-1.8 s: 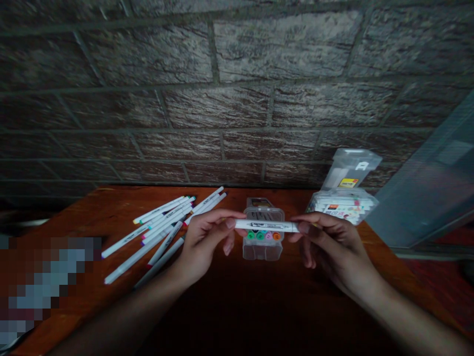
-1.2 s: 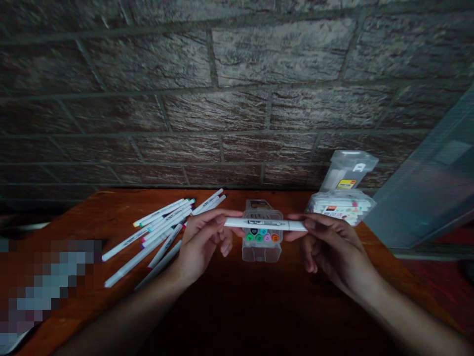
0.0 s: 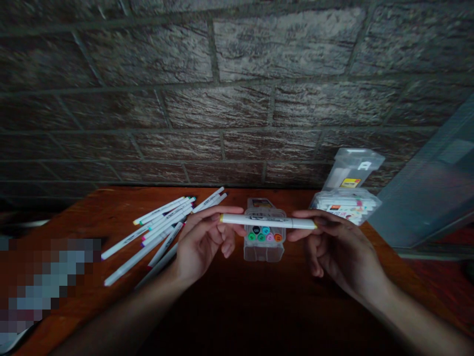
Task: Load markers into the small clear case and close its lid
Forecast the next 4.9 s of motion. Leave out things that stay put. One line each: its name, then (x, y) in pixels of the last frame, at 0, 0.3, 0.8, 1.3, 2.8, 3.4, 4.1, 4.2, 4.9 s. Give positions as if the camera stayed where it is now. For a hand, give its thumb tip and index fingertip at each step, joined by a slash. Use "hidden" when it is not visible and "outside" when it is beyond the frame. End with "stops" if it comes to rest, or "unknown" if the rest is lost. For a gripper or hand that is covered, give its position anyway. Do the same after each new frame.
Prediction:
left hand: (222, 216)/(241, 211) (231, 214)/(244, 208) (249, 228)/(248, 222) (249, 229)/(250, 222) (231, 214)/(245, 209) (230, 214)/(244, 209) (227, 213)/(242, 208) (226, 212)/(242, 207) (228, 211)/(243, 214)
right hand: (313, 221)/(294, 212) (311, 213)/(294, 212) (291, 233)/(290, 224) (291, 233)/(291, 225) (311, 218)/(294, 214) (313, 218)/(296, 214) (315, 218)/(296, 213) (315, 219)/(296, 215) (318, 216)/(300, 213)

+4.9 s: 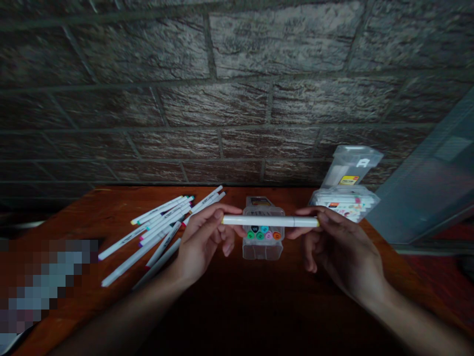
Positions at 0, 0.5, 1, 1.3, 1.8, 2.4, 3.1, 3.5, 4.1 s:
white marker with yellow ends: (270, 221) (272, 221) (272, 228) stops
left hand: (226, 210)/(241, 213) (236, 218)/(246, 215) (246, 226)/(247, 221) (249, 233)/(248, 224) (248, 232)/(248, 223) (250, 234)/(247, 226) (244, 227)/(247, 221) (248, 232)/(247, 225) (246, 231)/(246, 225)
right hand: (316, 214)/(299, 212) (318, 212)/(300, 216) (292, 231)/(289, 225) (289, 234)/(289, 226) (297, 228)/(289, 219) (291, 234)/(287, 225) (295, 229)/(287, 223) (293, 232)/(286, 226) (292, 232)/(287, 226)

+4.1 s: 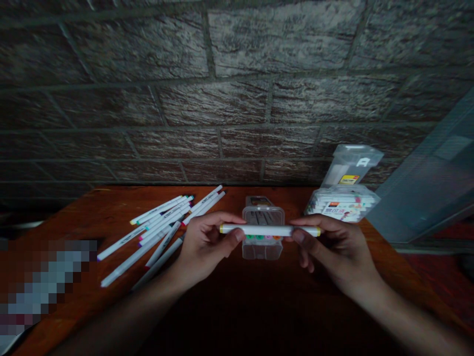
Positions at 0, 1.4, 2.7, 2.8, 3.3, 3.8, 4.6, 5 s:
white marker with yellow ends: (270, 229) (269, 229) (268, 224) (269, 224) (268, 221) (266, 220) (266, 221) (268, 225)
left hand: (246, 231)/(246, 225) (242, 227)/(246, 222) (230, 220)/(243, 214) (228, 219)/(243, 213) (224, 214)/(241, 208) (222, 214)/(241, 208) (224, 213)/(238, 209) (238, 221)/(244, 215)
right hand: (292, 232)/(287, 226) (299, 229)/(287, 225) (310, 220)/(294, 218) (311, 220)/(294, 218) (311, 218)/(295, 215) (315, 216)/(298, 216) (303, 223)/(294, 218) (299, 226)/(289, 220)

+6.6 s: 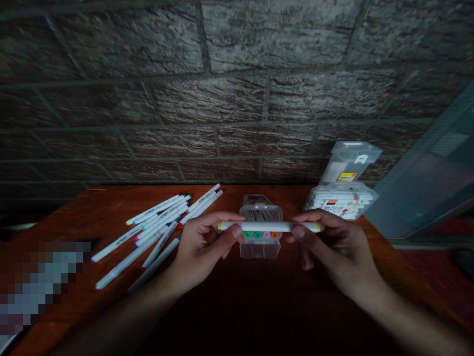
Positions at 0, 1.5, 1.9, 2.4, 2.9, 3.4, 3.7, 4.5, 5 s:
left hand: (242, 228)/(245, 220) (225, 214)/(241, 209) (222, 213)/(239, 208) (219, 211)/(238, 206) (218, 211)/(238, 207) (221, 209)/(238, 208) (226, 211)/(240, 211) (247, 231)/(244, 225) (246, 231)/(245, 223)
right hand: (292, 226)/(290, 222) (308, 214)/(295, 212) (312, 215)/(296, 212) (315, 215)/(297, 212) (313, 214)/(296, 211) (316, 210)/(297, 212) (314, 211)/(299, 217) (285, 238)/(291, 226) (286, 232)/(290, 228)

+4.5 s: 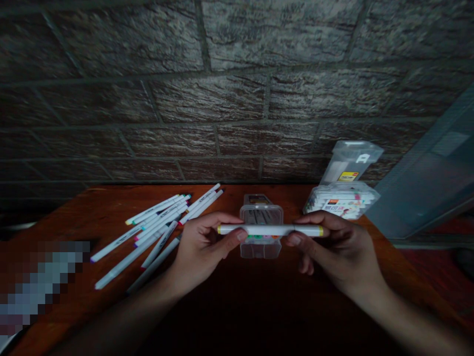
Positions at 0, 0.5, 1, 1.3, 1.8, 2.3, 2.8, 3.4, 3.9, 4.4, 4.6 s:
white marker with yellow ends: (270, 230) (270, 230) (269, 229) (268, 230) (269, 230) (271, 228) (269, 226) (266, 222) (265, 219) stops
left hand: (248, 231)/(244, 225) (247, 232)/(245, 223) (245, 227)/(246, 223) (244, 229)/(245, 222) (243, 230)/(245, 223) (237, 225)/(246, 218) (236, 222)/(240, 218) (230, 216)/(237, 212) (227, 213)/(236, 208) stops
right hand: (286, 238)/(292, 227) (287, 233)/(291, 228) (287, 235)/(289, 225) (286, 238)/(290, 230) (292, 230)/(291, 227) (300, 223)/(296, 221) (299, 225)/(295, 221) (303, 221)/(294, 218) (306, 217)/(296, 214) (312, 212)/(300, 210) (313, 212)/(300, 211)

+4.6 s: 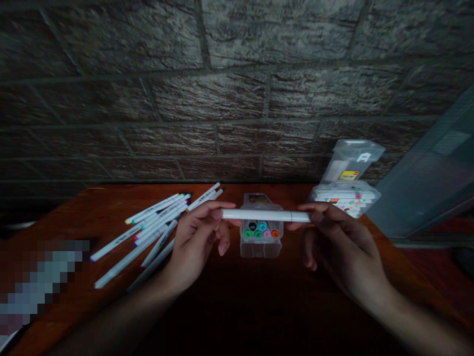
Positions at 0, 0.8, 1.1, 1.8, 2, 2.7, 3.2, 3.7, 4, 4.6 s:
white marker with yellow ends: (266, 215) (268, 215) (269, 215) (269, 218) (270, 218) (269, 227) stops
left hand: (224, 211)/(235, 206) (221, 211)/(236, 208) (222, 212)/(237, 209) (225, 212)/(237, 211) (228, 212)/(240, 211) (245, 228)/(243, 222) (249, 234)/(243, 229) (244, 232)/(242, 226) (241, 230)/(241, 226) (240, 229)/(242, 224)
right hand: (313, 211)/(301, 210) (317, 209)/(305, 209) (318, 209)/(305, 209) (319, 207)/(302, 211) (317, 208)/(300, 215) (291, 230)/(292, 223) (285, 236)/(296, 231) (287, 237)/(295, 231) (290, 234)/(294, 228) (292, 230)/(294, 227)

